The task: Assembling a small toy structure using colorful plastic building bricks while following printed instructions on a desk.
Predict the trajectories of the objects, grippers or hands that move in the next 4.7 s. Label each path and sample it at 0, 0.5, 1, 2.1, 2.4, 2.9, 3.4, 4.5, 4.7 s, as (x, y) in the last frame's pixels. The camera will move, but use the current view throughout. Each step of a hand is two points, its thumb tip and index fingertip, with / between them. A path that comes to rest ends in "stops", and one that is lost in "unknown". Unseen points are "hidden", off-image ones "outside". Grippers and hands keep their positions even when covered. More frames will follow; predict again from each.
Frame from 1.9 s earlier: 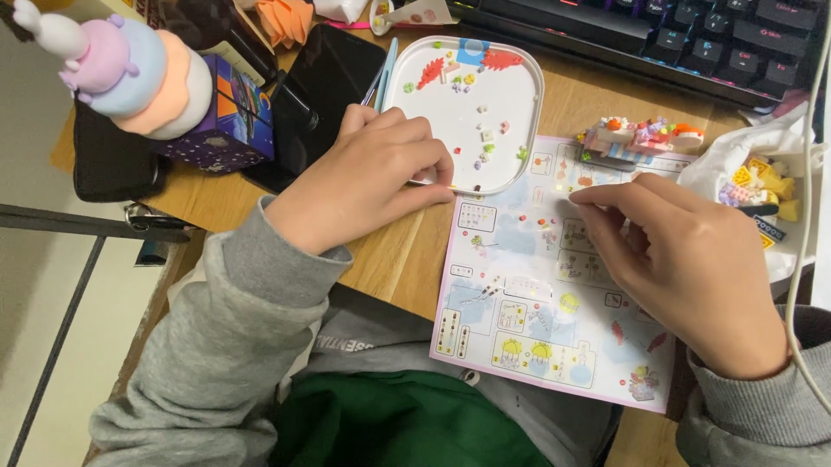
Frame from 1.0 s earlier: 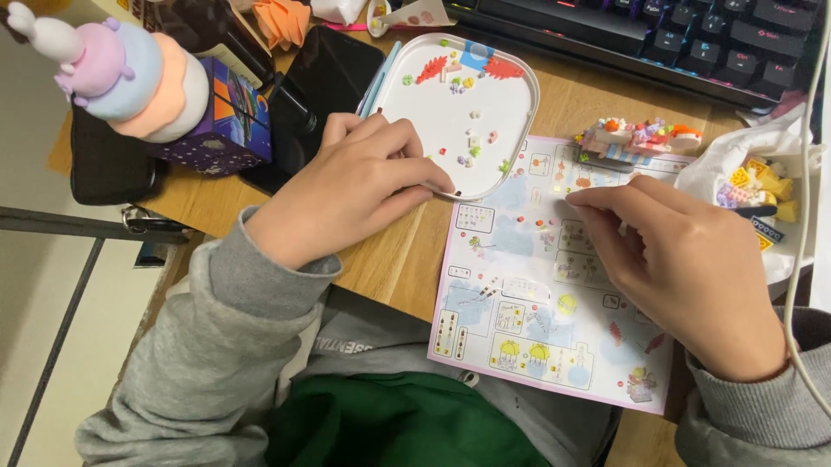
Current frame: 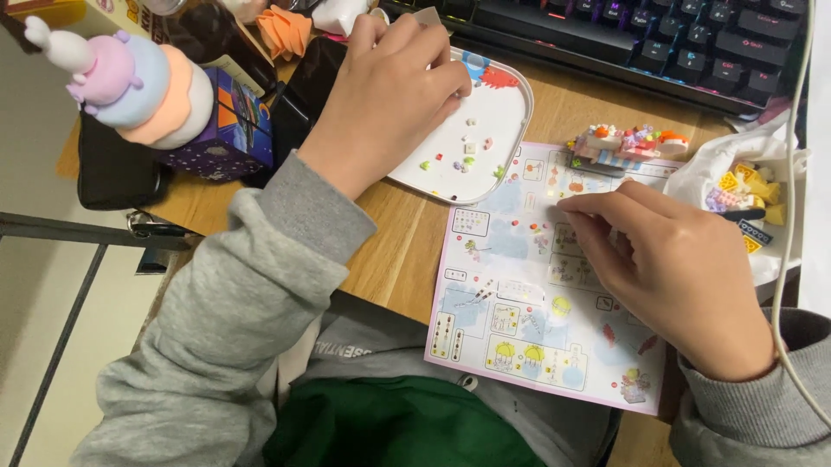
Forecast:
tissue-lined bowl of small bricks: (745, 201) (745, 201) (745, 201) (745, 201) (745, 201) (745, 201) (745, 201) (578, 327) (505, 310)
left hand: (457, 82)/(454, 91) (467, 83)/(456, 88) (533, 199)/(521, 194) (419, 108)/(424, 100) (389, 73)/(399, 53) (405, 106)/(422, 86) (446, 157)/(463, 132) (450, 357)/(482, 270) (459, 414)/(465, 244)
right hand: (572, 220)/(569, 211) (577, 216)/(576, 209) (581, 216)/(573, 209) (579, 218)/(577, 209) (579, 217)/(578, 210) (615, 221)/(603, 215) (777, 442)/(748, 441) (624, 403)/(610, 390) (561, 370)/(547, 364)

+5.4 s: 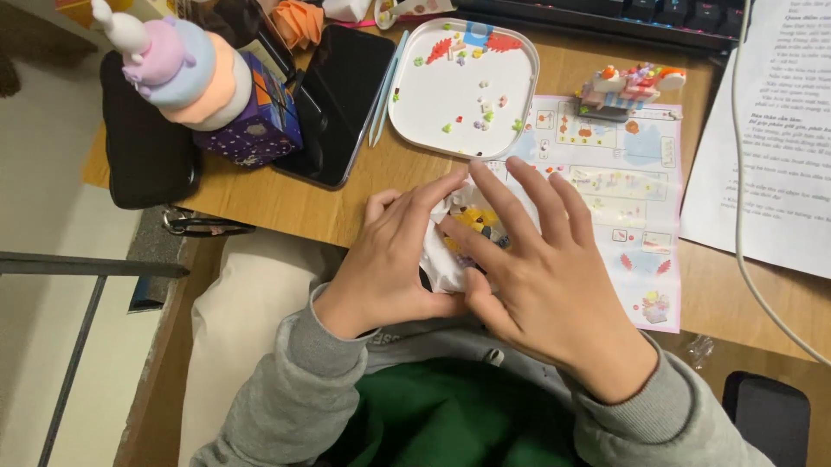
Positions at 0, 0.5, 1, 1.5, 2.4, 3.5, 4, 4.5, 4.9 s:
tissue-lined bowl of small bricks: (467, 231) (453, 245) (448, 242) (480, 241) (474, 237) (482, 241) (481, 243) (466, 210) (480, 167)
left hand: (472, 291)/(459, 179) (471, 304)/(460, 179) (470, 306)/(459, 180) (475, 298)/(451, 179) (478, 295)/(456, 177) (482, 303)/(452, 175) (479, 315)/(454, 171) (485, 262)/(428, 155) (475, 234)/(411, 131)
right hand: (467, 270)/(448, 231) (455, 222)/(476, 231) (469, 207)/(473, 212) (594, 195)/(602, 191) (473, 269)/(466, 252) (629, 196)/(634, 194) (617, 204)/(622, 196) (540, 267)/(559, 225) (543, 193)/(542, 129)

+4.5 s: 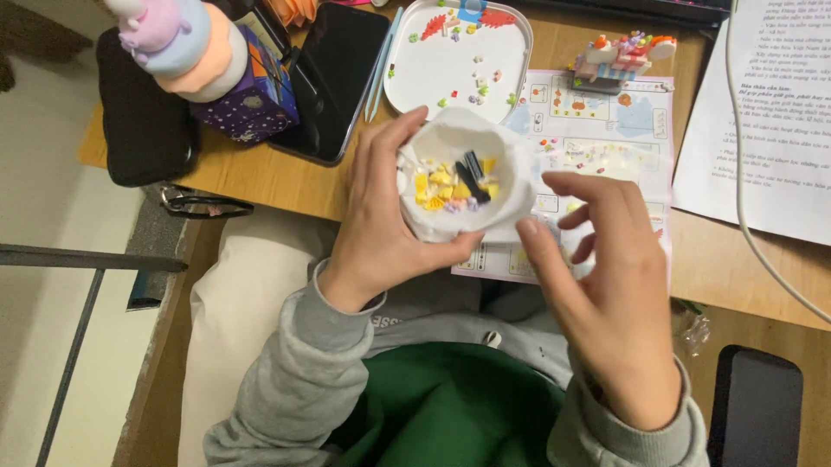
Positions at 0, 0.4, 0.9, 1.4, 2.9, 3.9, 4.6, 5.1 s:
tissue-lined bowl of small bricks: (458, 178) (470, 139) (471, 190) (479, 227) (497, 235) (426, 209) (454, 225) (423, 200)
left hand: (477, 227)/(419, 117) (465, 188)/(402, 92) (437, 203)/(444, 147) (451, 258)/(453, 180) (466, 289)/(468, 199) (431, 272)/(414, 181) (446, 284)/(429, 189) (426, 272)/(408, 182)
right hand: (530, 225)/(549, 184) (532, 150)/(531, 87) (491, 219)/(476, 182) (525, 234)/(480, 204) (509, 258)/(477, 265) (456, 230)/(468, 243) (457, 254)/(486, 252) (444, 221)/(466, 220)

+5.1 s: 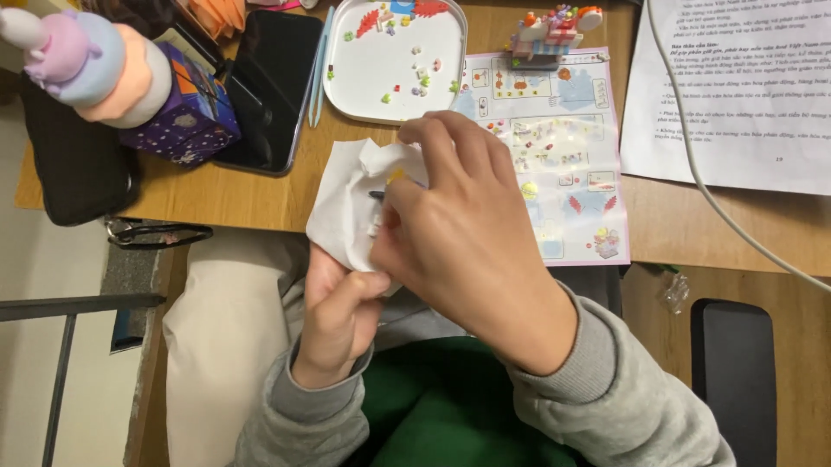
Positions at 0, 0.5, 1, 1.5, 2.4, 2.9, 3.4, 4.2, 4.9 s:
tissue-lined bowl of small bricks: (373, 201) (370, 194) (364, 192) (357, 190) (432, 209) (438, 216) (441, 208) (445, 213) (443, 224)
left hand: (383, 273)/(357, 185) (351, 245)/(336, 166) (343, 237)/(327, 168) (336, 240)/(324, 172) (467, 290)/(430, 189) (423, 262)/(446, 196) (444, 278)/(425, 199) (464, 281)/(434, 194) (476, 291)/(390, 179)
right hand: (392, 220)/(414, 216) (550, 172)/(568, 170) (542, 167)/(547, 160) (548, 172)/(550, 160) (502, 215)/(476, 198) (507, 233)/(448, 192) (499, 241)/(448, 201) (505, 212)/(459, 193) (529, 225)/(490, 193)

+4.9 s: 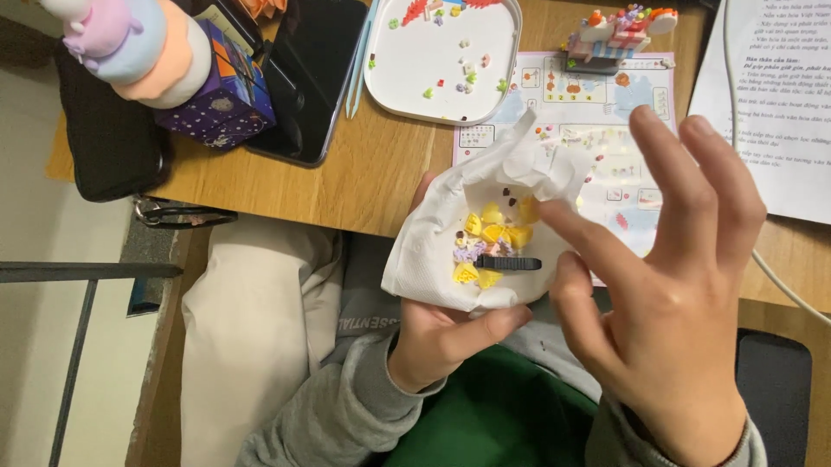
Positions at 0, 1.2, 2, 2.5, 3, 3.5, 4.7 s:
tissue-lined bowl of small bricks: (487, 233) (413, 239) (448, 265) (458, 265) (460, 254) (474, 200) (461, 227)
left hand: (517, 309)/(432, 180) (374, 271)/(397, 200) (404, 229)/(455, 200) (413, 235)/(463, 199) (417, 240)/(464, 197) (474, 285)/(434, 193) (492, 295)/(409, 203)
right hand: (585, 245)/(545, 207) (553, 306)/(495, 284) (537, 320)/(487, 295) (522, 315)/(469, 271) (509, 320)/(449, 288) (591, 288)/(531, 227) (548, 290)/(502, 236)

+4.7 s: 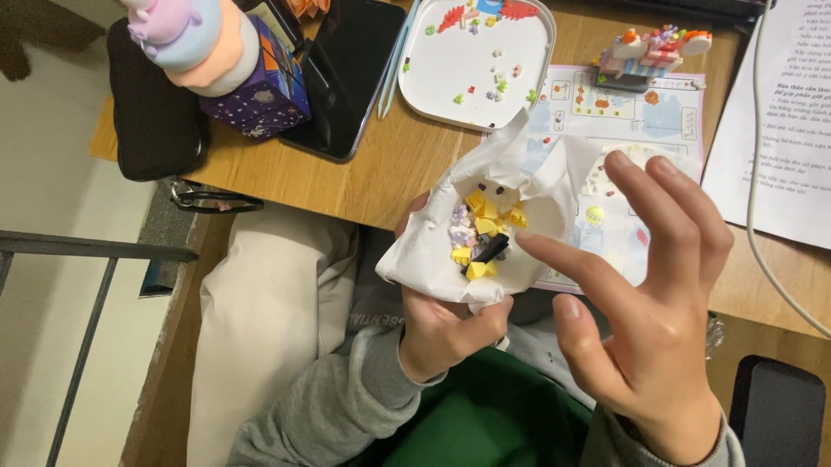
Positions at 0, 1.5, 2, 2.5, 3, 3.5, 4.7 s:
tissue-lined bowl of small bricks: (483, 227) outside outside (361, 23) (356, 14) (352, 15) (318, 4)
left hand: (508, 296)/(434, 200) (317, 36)/outside (337, 43)/(246, 6) (378, 80)/(300, 12) (372, 67)/(306, 11) (368, 68)/(303, 15) (357, 59)/outside

